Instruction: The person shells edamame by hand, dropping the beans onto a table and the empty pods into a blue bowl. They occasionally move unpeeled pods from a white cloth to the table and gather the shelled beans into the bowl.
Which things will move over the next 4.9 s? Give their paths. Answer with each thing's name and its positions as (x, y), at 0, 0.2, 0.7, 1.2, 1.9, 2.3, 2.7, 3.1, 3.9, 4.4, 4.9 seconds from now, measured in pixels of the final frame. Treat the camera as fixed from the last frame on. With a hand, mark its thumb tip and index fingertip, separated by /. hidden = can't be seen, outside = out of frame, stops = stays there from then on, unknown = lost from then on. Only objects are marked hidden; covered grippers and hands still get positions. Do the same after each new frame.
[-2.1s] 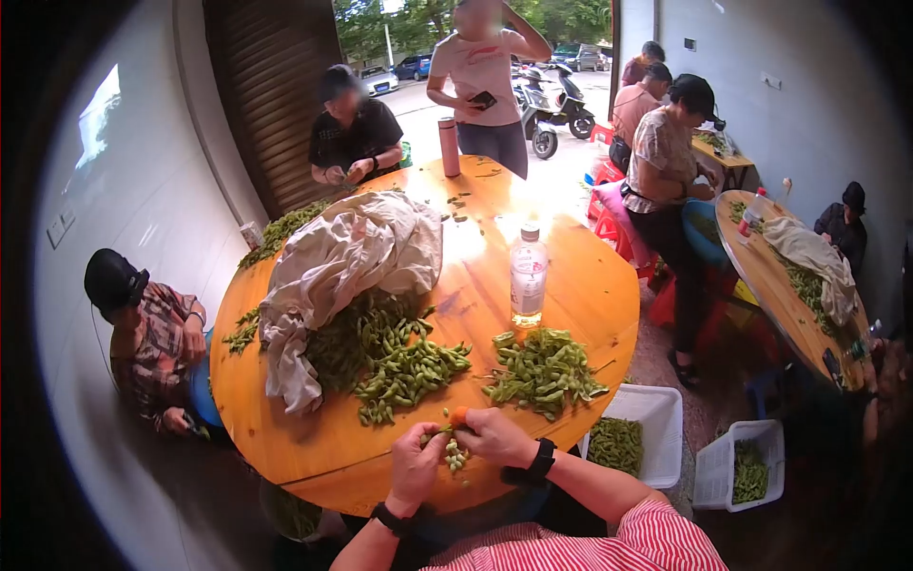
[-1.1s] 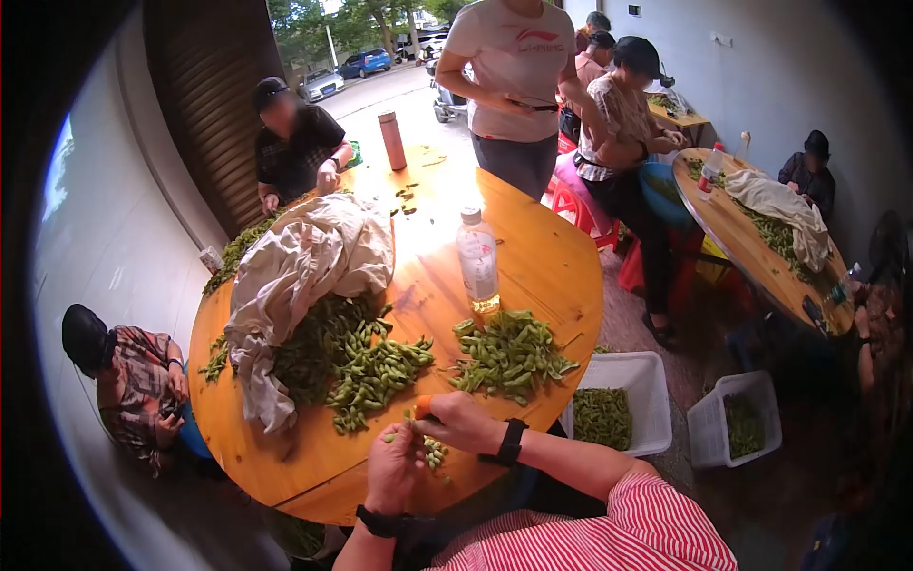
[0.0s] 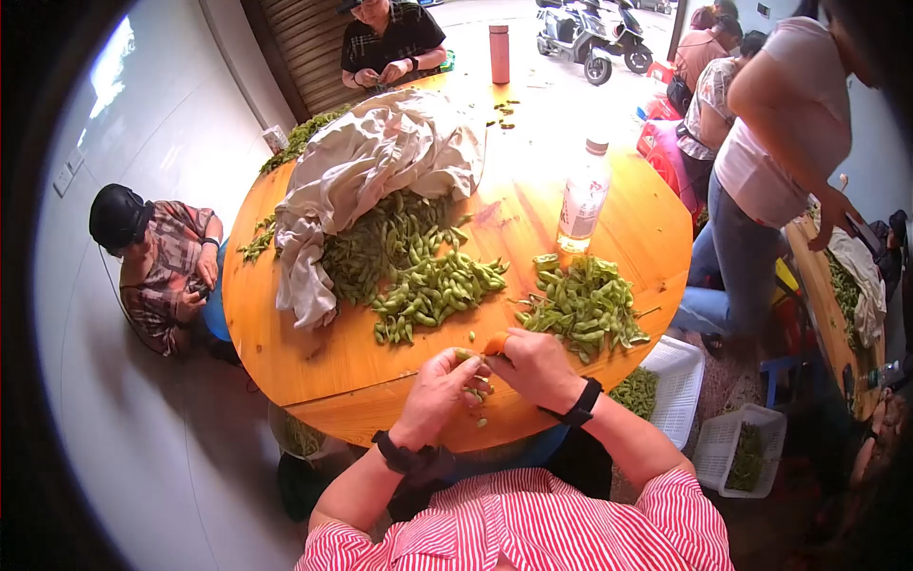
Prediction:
green edamame pod: (469, 357) (510, 321) hidden hidden hidden hidden hidden hidden hidden hidden hidden
left hand: (473, 358)/(481, 362) (456, 342)/(460, 341) (470, 360)/(467, 357) (409, 311)/(405, 305) (458, 353)/(465, 353) (467, 356)/(474, 359) (466, 357)/(469, 359) (461, 357)/(471, 370) (453, 347)/(461, 355) (463, 354)/(469, 357) (469, 356)/(471, 357)
right hand: (491, 359)/(495, 353) (521, 326)/(526, 321) (530, 316)/(528, 310) (492, 349)/(485, 340) (487, 352)/(475, 340) (485, 352)/(481, 342) (480, 353)/(480, 347) (483, 360)/(475, 349) (478, 367)/(478, 358) (481, 351)/(478, 348) (478, 348)/(481, 352)

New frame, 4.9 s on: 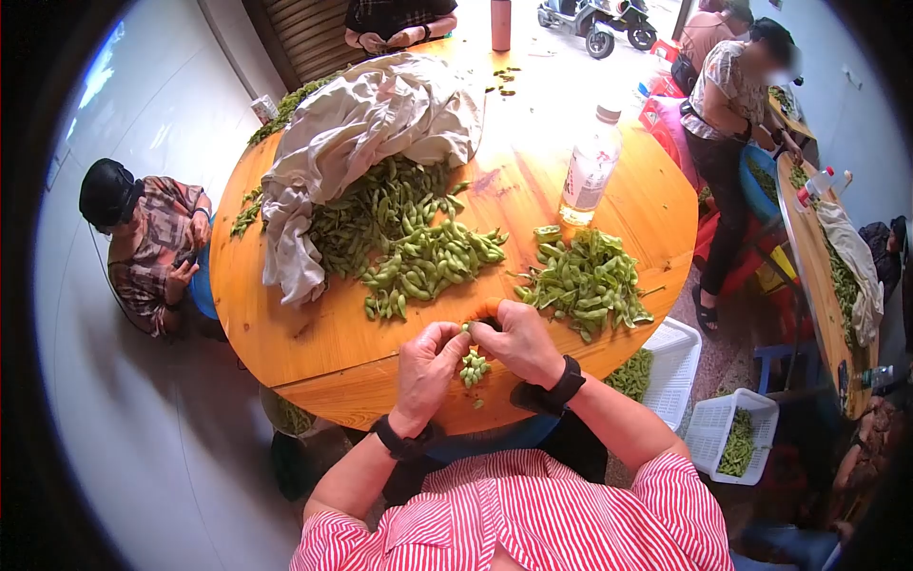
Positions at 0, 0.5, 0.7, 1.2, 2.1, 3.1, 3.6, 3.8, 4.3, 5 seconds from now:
green edamame pod: (466, 328) (465, 331) (464, 336) (467, 333) (521, 293) hidden hidden hidden hidden hidden
green edamame pod: hidden hidden hidden hidden hidden hidden hidden (420, 290) (468, 314) (470, 319)
left hand: (465, 334)/(467, 335) (454, 325)/(463, 335) (451, 321)/(463, 336) (462, 332)/(466, 337) (444, 353)/(459, 335) (441, 349)/(446, 333) (413, 300)/(412, 288) (419, 295)/(411, 285) (463, 326)/(464, 318) (462, 332)/(458, 326)
right hand: (475, 325)/(478, 329) (474, 320)/(472, 327) (475, 319)/(472, 329) (473, 327)/(482, 329) (528, 284)/(530, 282) (498, 320)/(486, 307) (507, 307)/(499, 294) (497, 313)/(489, 300) (482, 323)/(471, 322) (485, 329)/(477, 323)

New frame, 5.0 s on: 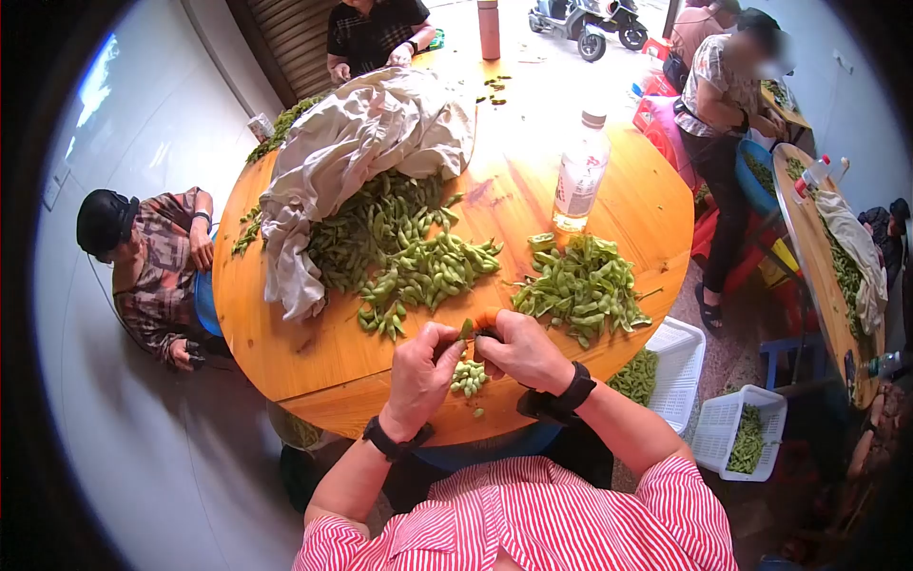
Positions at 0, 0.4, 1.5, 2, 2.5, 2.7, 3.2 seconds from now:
green edamame pod: (466, 330) (467, 333) (462, 340) (460, 346) (455, 353) (460, 354) (461, 345)
left hand: (459, 344)/(454, 338) (460, 348)/(456, 344) (451, 334)/(457, 348) (455, 337)/(455, 357) (453, 352)/(459, 362) (454, 354)/(451, 362) (453, 349)/(457, 354)
right hand: (481, 339)/(473, 334) (477, 336)/(471, 330) (475, 342)/(472, 351) (461, 350)/(471, 337) (470, 353)/(475, 348) (472, 353)/(475, 347) (474, 342)/(472, 332)

